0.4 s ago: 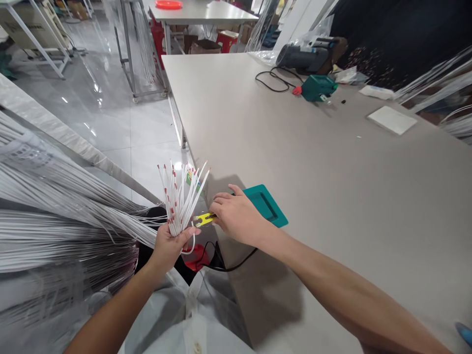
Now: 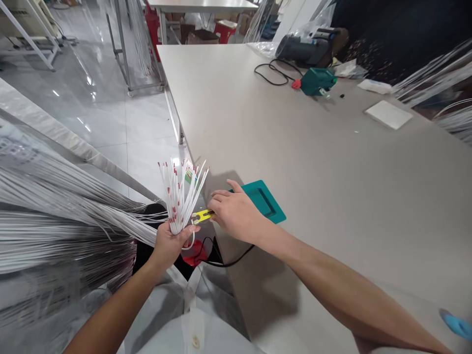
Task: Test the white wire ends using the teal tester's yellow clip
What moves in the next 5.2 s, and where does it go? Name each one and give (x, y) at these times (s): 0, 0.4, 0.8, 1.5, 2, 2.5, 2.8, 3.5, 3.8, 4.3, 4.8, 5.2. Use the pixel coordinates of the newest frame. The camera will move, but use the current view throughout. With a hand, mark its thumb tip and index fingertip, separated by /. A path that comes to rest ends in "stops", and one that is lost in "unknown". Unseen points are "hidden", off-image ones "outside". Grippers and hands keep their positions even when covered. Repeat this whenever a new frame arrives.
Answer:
bundle of white wires with red tips: (181, 202) (179, 201) (171, 205) (171, 213) (160, 213) (175, 212) (172, 210) (141, 209) (173, 211) (168, 210) (182, 216) (166, 211)
left hand: (195, 227)/(194, 228) (196, 228)/(191, 232) (190, 233)/(183, 235) (195, 245)/(186, 245) (181, 237)/(178, 237) (190, 250)/(187, 242) (183, 247)/(183, 244) (166, 225)/(163, 225) (185, 239)/(183, 244) (184, 236)/(183, 236) (188, 246)/(185, 253) (180, 235)/(178, 241)
right hand: (213, 214)/(214, 212) (210, 222)/(212, 209) (203, 227)/(202, 206) (188, 237)/(181, 241) (185, 242)/(179, 234) (185, 240)/(184, 246) (186, 241)/(184, 246) (196, 237)/(192, 240) (191, 236)/(186, 240) (192, 233)/(186, 235) (192, 246)/(189, 249) (195, 242)/(186, 240)

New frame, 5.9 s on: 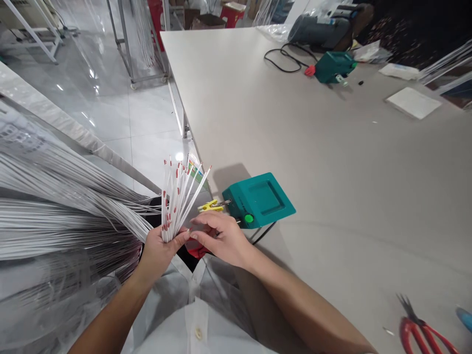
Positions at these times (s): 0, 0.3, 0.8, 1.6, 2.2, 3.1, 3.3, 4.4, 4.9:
bundle of white wires with red tips: (176, 205) (177, 205) (175, 204) (171, 203) (170, 206) (175, 210) (176, 210) (171, 206) (167, 205)
left hand: (189, 234)/(186, 232) (189, 234)/(186, 232) (188, 229)/(185, 227) (188, 233)/(182, 228) (188, 236)/(185, 233) (191, 237)/(190, 242) (192, 237)/(190, 240) (188, 233)/(185, 237) (185, 228)/(183, 230)
right hand: (193, 232)/(191, 226) (194, 228)/(192, 234) (202, 231)/(197, 235) (193, 231)/(188, 232) (193, 231)/(189, 232) (194, 236)/(196, 239) (194, 238)/(197, 239) (192, 224)/(185, 232) (198, 222)/(193, 224)

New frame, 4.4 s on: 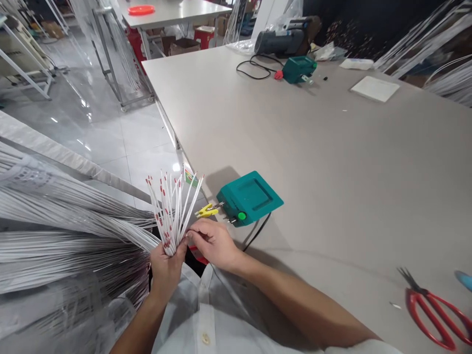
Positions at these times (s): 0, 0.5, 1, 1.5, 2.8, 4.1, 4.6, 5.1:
right hand: (192, 231)/(187, 239) (197, 228)/(192, 231) (195, 229)/(192, 237) (192, 229)/(191, 234) (197, 231)/(193, 234) (190, 231)/(191, 238) (191, 230)/(191, 236) (190, 236)/(188, 228)

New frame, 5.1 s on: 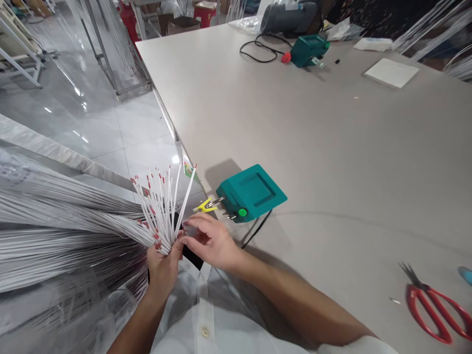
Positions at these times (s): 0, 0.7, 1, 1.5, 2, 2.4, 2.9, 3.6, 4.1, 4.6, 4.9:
bundle of white wires with red tips: (162, 216) (169, 218) (168, 215) (164, 211) (170, 202) (176, 198) (184, 196) (170, 205) (166, 211) (147, 211) (165, 213)
left hand: (184, 236)/(183, 241) (183, 240)/(181, 242) (186, 238)/(183, 244) (181, 232)/(182, 232) (187, 224)/(184, 214) (195, 220)/(191, 222) (198, 220)/(197, 216) (189, 228)/(185, 230) (185, 237)/(183, 250) (170, 227)/(172, 226) (187, 236)/(185, 243)
right hand: (188, 234)/(185, 225) (188, 238)/(192, 245) (191, 239)/(185, 236) (197, 236)/(198, 239) (210, 208)/(204, 202) (214, 203)/(216, 207) (214, 204)/(215, 205) (201, 224)/(199, 201) (185, 235)/(184, 236) (188, 243)/(181, 232) (184, 232)/(176, 227)

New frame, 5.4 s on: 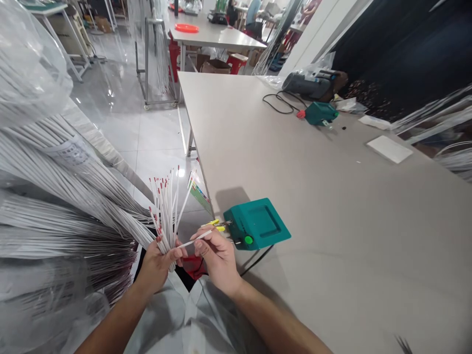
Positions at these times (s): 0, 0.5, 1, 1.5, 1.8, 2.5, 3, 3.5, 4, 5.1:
bundle of white wires with red tips: (166, 215) (154, 213) (171, 213) (180, 216) (183, 217) (184, 217) (180, 215) (179, 216) (168, 215) (172, 219)
left hand: (183, 246)/(181, 248) (172, 226)/(169, 234) (186, 237)/(186, 236) (194, 245)/(190, 241) (196, 247)/(193, 244) (194, 251)/(188, 253) (191, 245)/(185, 244) (190, 244)/(186, 242) (185, 238)/(184, 238) (189, 244)/(186, 248)
right hand: (197, 240)/(193, 248) (193, 241)/(190, 248) (188, 242)/(183, 247) (195, 239)/(193, 242) (198, 239)/(194, 244) (194, 245)/(192, 249) (194, 241)/(191, 241) (196, 238)/(191, 243) (195, 247)/(190, 249) (194, 237)/(189, 242)

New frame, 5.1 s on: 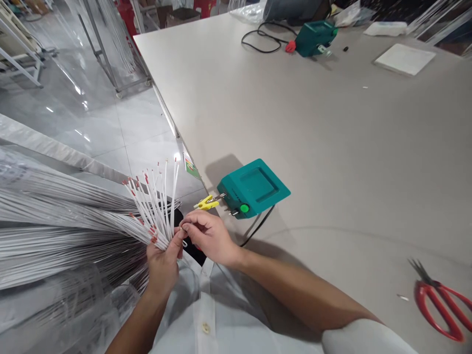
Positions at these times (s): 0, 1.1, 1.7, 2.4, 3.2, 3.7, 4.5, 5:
bundle of white wires with red tips: (158, 211) (156, 212) (165, 210) (173, 212) (175, 212) (173, 203) (180, 197) (177, 196)
left hand: (182, 230)/(181, 235) (180, 230)/(179, 236) (185, 233)/(187, 242) (188, 238)/(182, 250) (192, 237)/(187, 246) (192, 226)/(190, 215) (199, 218)/(197, 218) (200, 220)/(193, 224)
right hand: (185, 224)/(181, 229) (186, 229)/(179, 223) (192, 226)/(194, 236) (194, 232)/(193, 238) (197, 231)/(198, 233) (216, 202)/(214, 205) (215, 198)/(215, 199) (212, 211)/(211, 197)

